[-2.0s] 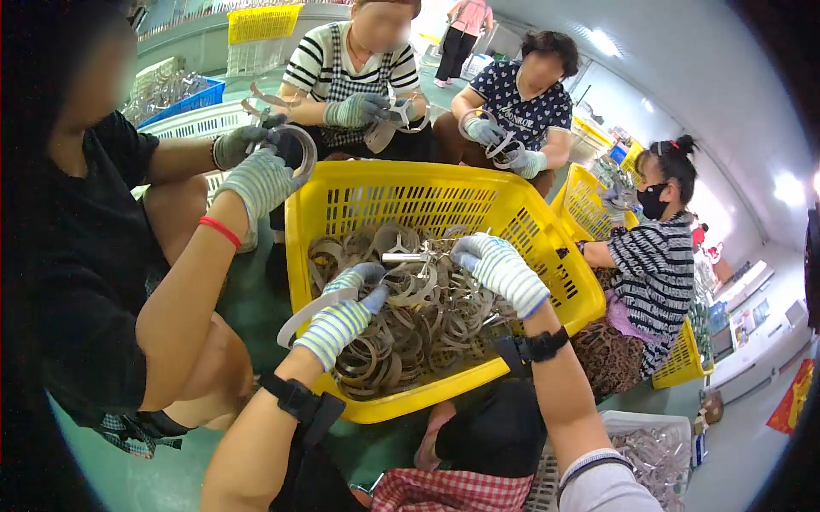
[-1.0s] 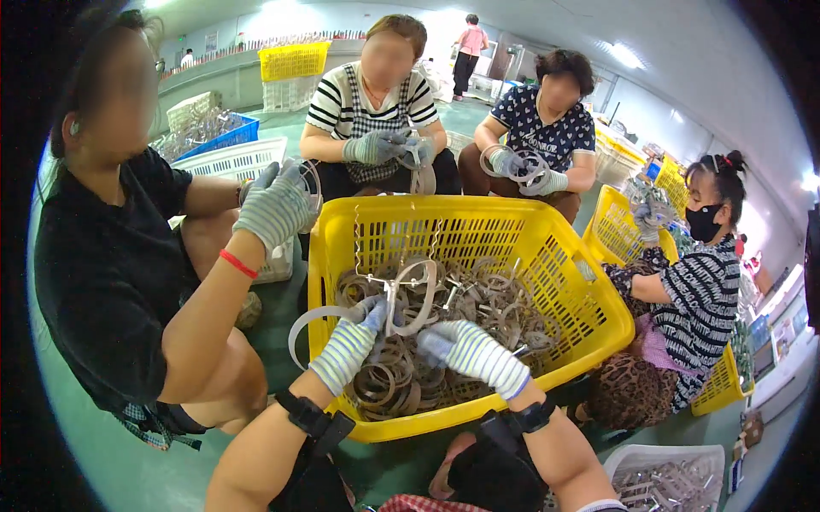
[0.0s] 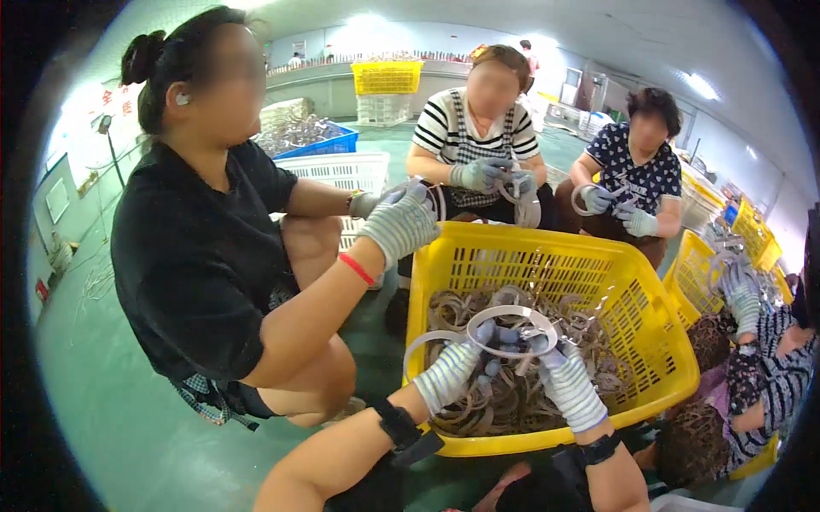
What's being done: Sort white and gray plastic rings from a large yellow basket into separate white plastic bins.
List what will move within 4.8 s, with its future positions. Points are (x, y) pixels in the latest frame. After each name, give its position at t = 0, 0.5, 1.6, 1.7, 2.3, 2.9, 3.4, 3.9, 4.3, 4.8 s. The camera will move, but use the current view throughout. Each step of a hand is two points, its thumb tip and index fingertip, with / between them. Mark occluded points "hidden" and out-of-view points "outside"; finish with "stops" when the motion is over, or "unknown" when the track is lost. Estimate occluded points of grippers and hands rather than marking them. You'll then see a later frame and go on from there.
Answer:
three-pronged metal rack: (528, 333) (554, 325) (559, 321) (556, 323) (559, 324) (554, 325) (591, 313) (559, 330) (558, 331) (547, 343)
pale gray ring: (511, 332) (486, 316) (469, 328) (482, 341) (520, 359) (503, 339) (478, 323) (513, 353) (505, 358) (482, 356)
pale gray ring: (437, 356) (427, 349) (418, 323) (426, 330) (439, 347) (434, 336) (397, 342) (430, 348) (418, 343) (399, 343)
left hand: (490, 323)/(506, 335) (485, 325)/(484, 298) (451, 295)/(464, 288) (467, 302)/(480, 300) (503, 333)/(513, 322) (477, 307)/(491, 313) (456, 299)/(459, 293) (495, 325)/(499, 328) (495, 328)/(503, 329) (473, 308)/(484, 315)
right hand: (540, 342)/(526, 335) (547, 337)/(548, 321) (558, 333)/(564, 318) (556, 334)/(560, 320) (571, 324)/(562, 328) (566, 329)/(557, 342) (592, 322)/(578, 323) (541, 343)/(545, 325) (551, 346)/(539, 350) (550, 359)/(533, 363)

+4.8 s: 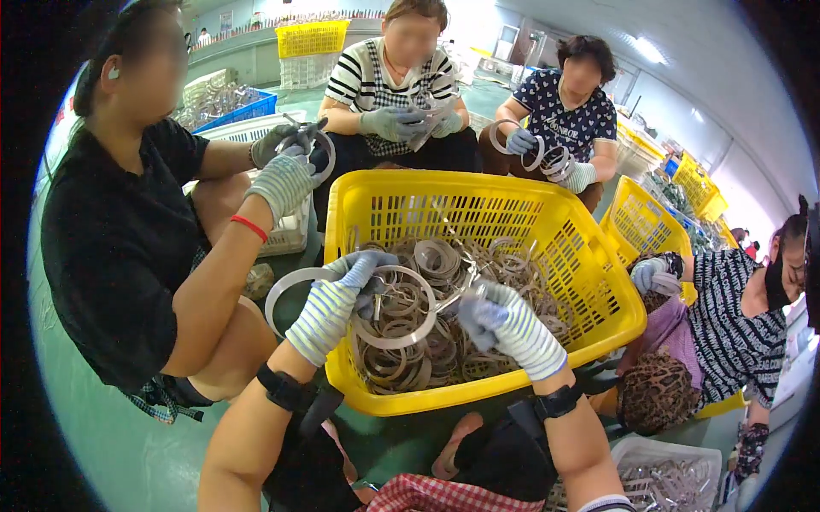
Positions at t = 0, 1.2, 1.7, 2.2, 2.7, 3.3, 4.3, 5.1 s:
three-pronged metal rack: (464, 285) (474, 287) (461, 289) (479, 284) (481, 261) (460, 277) (462, 278) (440, 275)
pale gray ring: (393, 306) (357, 258) (412, 253) (414, 248) (460, 210) (443, 245) (461, 254) (439, 269)
pale gray ring: (301, 301) (273, 302) (286, 319) (303, 316) (281, 319) (340, 342) (335, 333) (326, 339)
left hand: (374, 252)/(391, 261) (329, 234)/(342, 221) (368, 259)/(376, 240) (396, 305)/(395, 278) (360, 254)/(354, 209) (417, 307)/(425, 261) (407, 292)/(405, 256) (413, 304)/(409, 261)
right hand: (468, 302)/(453, 309) (487, 300)/(487, 279) (471, 309)/(470, 285) (496, 288)/(497, 268) (495, 273)/(483, 278) (478, 281)/(461, 293) (464, 293)/(445, 297) (437, 298)/(424, 316)

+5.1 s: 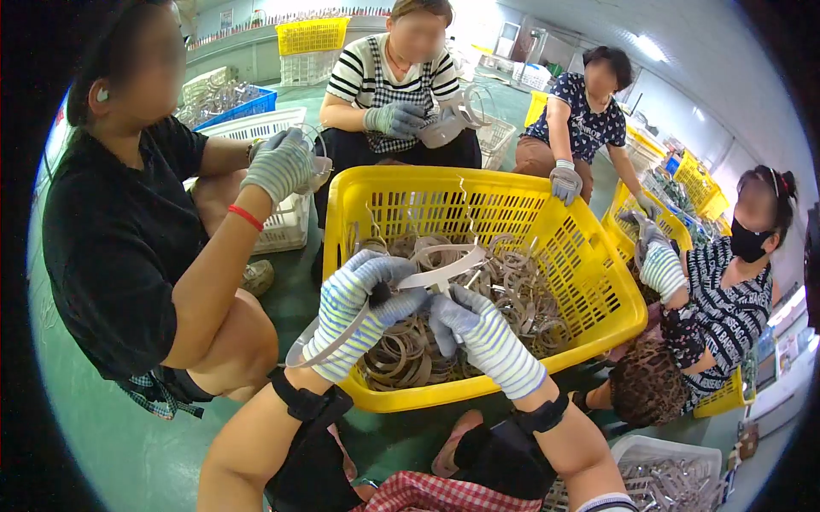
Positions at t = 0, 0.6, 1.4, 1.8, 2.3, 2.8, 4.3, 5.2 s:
three-pronged metal rack: (443, 274) (454, 274) (449, 309) (510, 276) (449, 288) (444, 298) (462, 271) (458, 278)
pale gray ring: (442, 268) (441, 257) (459, 313) (517, 264) (446, 285) (448, 292) (463, 273) (454, 271)
pale gray ring: (328, 339) (323, 329) (380, 304) (457, 301) (379, 244) (392, 251) (426, 245) (428, 236)
left hand: (416, 303)/(412, 260) (407, 295)/(405, 252) (440, 371)/(450, 345) (418, 326)/(427, 303) (337, 230)/(358, 229) (360, 252)/(376, 249) (393, 295)/(398, 261) (391, 277)/(394, 247)
right hand: (441, 297)/(427, 315) (471, 281)/(432, 309) (430, 318)/(414, 308) (496, 261)/(480, 269) (459, 309)/(458, 285) (465, 311)/(466, 291) (476, 294)/(477, 282) (476, 283)/(467, 315)

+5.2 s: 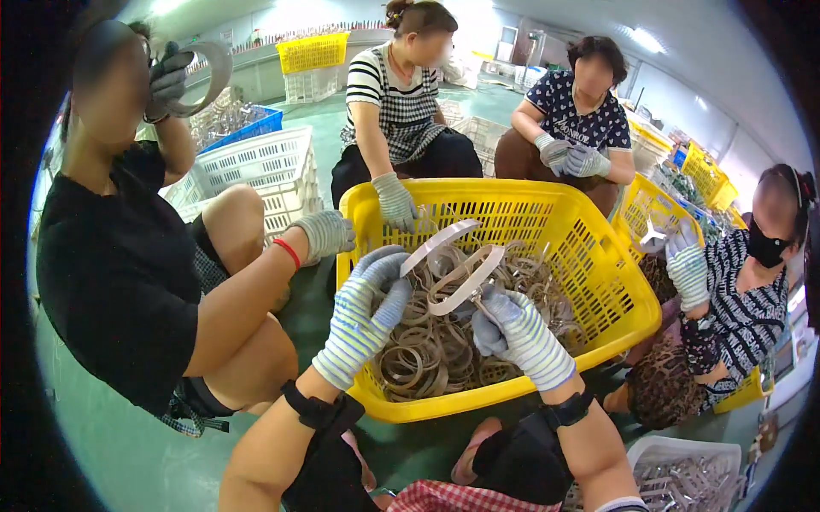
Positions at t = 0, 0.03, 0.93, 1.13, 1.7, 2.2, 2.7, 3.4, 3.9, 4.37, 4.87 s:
three-pronged metal rack: (470, 287) (471, 287) (471, 284) (472, 279) (555, 249) (581, 260) (603, 254) (577, 256) (548, 264) (515, 266) (521, 257)
pale gray ring: (466, 280) (467, 281) (464, 279) (469, 276) (559, 242) (586, 257) (606, 252) (581, 252) (542, 266) (518, 260) (529, 250)
pale gray ring: (439, 247) (440, 248) (445, 254) (452, 248) (580, 230) (607, 257) (627, 254) (602, 250) (554, 251) (529, 235) (540, 226)
bunch of pale gray rings: hidden hidden hidden hidden hidden hidden hidden hidden (471, 279) (456, 282) (455, 272)
left hand: (404, 288)/(406, 259) (405, 288)/(407, 261) (408, 285)/(400, 251) (404, 292)/(398, 257) (429, 310)/(437, 286) (459, 343)/(466, 342) (393, 357)/(400, 358) (460, 339)/(476, 323) (457, 291)/(452, 239) (435, 285)/(445, 269) (430, 266)/(444, 261)
right hand: (489, 291)/(481, 323) (490, 289)/(482, 321) (484, 290)/(469, 304) (487, 290)/(470, 306) (543, 246)/(524, 253) (570, 246)/(540, 247) (598, 239)/(569, 234) (568, 239)/(541, 239) (522, 269)/(524, 255) (499, 275)/(492, 264) (506, 257)/(506, 250)

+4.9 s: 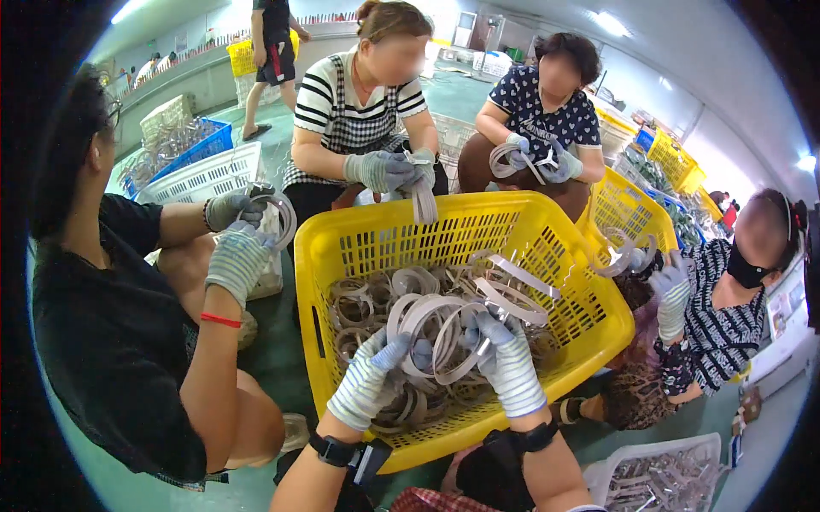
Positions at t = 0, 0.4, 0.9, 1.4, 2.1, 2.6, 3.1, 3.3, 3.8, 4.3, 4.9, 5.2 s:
three-pronged metal rack: (501, 311) (504, 314) (479, 335) (491, 322) (482, 327) (472, 336) (495, 322) (492, 323) (477, 327) (476, 327) (496, 326) (501, 321)
pale gray ring: (510, 302) (509, 303) (476, 341) (488, 322) (489, 320) (476, 329) (498, 320) (496, 318) (481, 318) (476, 331) (500, 319) (503, 313)
pale gray ring: (521, 275) (519, 277) (486, 330) (499, 303) (500, 302) (490, 304) (511, 306) (510, 311) (496, 296) (487, 303) (509, 290) (513, 286)
bunch of pale gray rings: (430, 335) (437, 341) (419, 340) (401, 333) (412, 342) (403, 346) (438, 327) (435, 333) (419, 332) (418, 334) (361, 331) (374, 336)
left hand: (404, 338)/(417, 323) (411, 343)/(423, 334) (416, 342)/(422, 325) (393, 334)/(400, 325) (382, 320)/(398, 331) (387, 328)/(389, 320) (416, 346)/(401, 319) (439, 378)/(433, 344) (431, 358)/(433, 349) (434, 364)/(438, 356) (413, 354)/(414, 337) (419, 373)/(418, 358)
right hand: (485, 312)/(483, 302) (485, 316)/(484, 306) (459, 346)/(459, 320) (460, 337)/(455, 314) (463, 346)/(435, 321) (441, 371)/(422, 343) (469, 335)/(452, 334) (472, 329)/(449, 322) (458, 336)/(443, 325) (448, 350)/(444, 326) (480, 332)/(469, 319) (485, 331)/(470, 320)

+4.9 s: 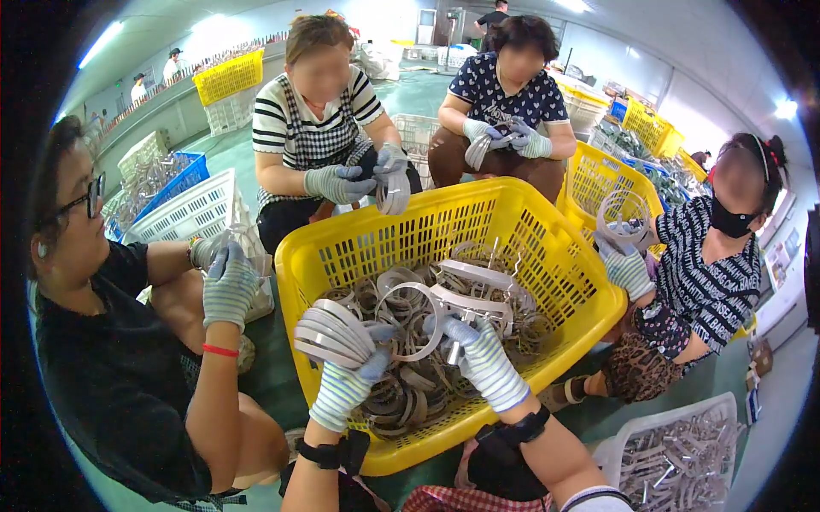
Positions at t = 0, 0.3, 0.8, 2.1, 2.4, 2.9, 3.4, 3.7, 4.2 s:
three-pronged metal rack: (469, 314) (472, 308) (418, 333) (428, 327) (428, 329) (423, 335) (544, 358) (690, 418) (654, 467)
pale gray ring: (471, 306) (473, 299) (422, 334) (432, 326) (429, 329) (423, 335) (554, 366) (692, 421) (656, 468)
pale gray ring: (477, 275) (480, 271) (394, 327) (404, 318) (403, 322) (399, 319) (530, 352) (688, 403) (650, 455)
bunch of pale gray rings: (334, 334) (350, 338) (306, 342) (303, 333) (311, 334) (299, 332) hidden hidden hidden
pale gray ring: (410, 321) (414, 329) (348, 308) (373, 307) (379, 312) (379, 304) (503, 337) (684, 385) (644, 443)
left hand: (387, 351)/(387, 335) (398, 371)/(396, 356) (320, 325)/(325, 324) (362, 357)/(357, 333) (369, 357)/(365, 328) (342, 328)/(349, 319) (303, 326)/(307, 298) (295, 305)/(307, 296) (310, 322)/(324, 319)
right hand: (451, 322)/(441, 310) (456, 320)/(442, 311) (428, 354)/(432, 328) (437, 344)/(439, 323) (434, 346)/(435, 329) (437, 345)/(430, 352) (577, 383)/(568, 361) (698, 437)/(690, 426) (667, 479)/(661, 473)

